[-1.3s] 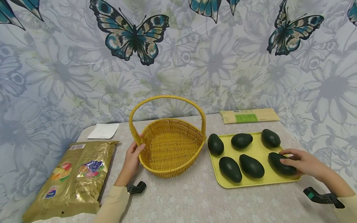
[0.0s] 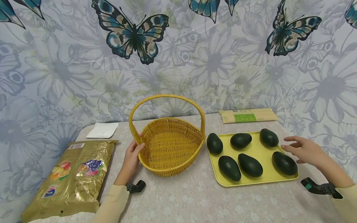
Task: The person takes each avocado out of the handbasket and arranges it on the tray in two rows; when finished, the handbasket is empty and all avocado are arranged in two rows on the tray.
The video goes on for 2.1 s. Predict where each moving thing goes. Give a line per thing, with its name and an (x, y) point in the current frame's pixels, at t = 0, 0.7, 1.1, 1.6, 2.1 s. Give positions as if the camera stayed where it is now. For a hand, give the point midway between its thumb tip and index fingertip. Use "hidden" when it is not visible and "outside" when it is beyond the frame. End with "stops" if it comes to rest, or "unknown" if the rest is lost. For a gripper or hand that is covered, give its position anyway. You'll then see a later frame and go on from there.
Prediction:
right hand: (278, 143) (235, 135) (233, 134) (241, 151) (244, 160)

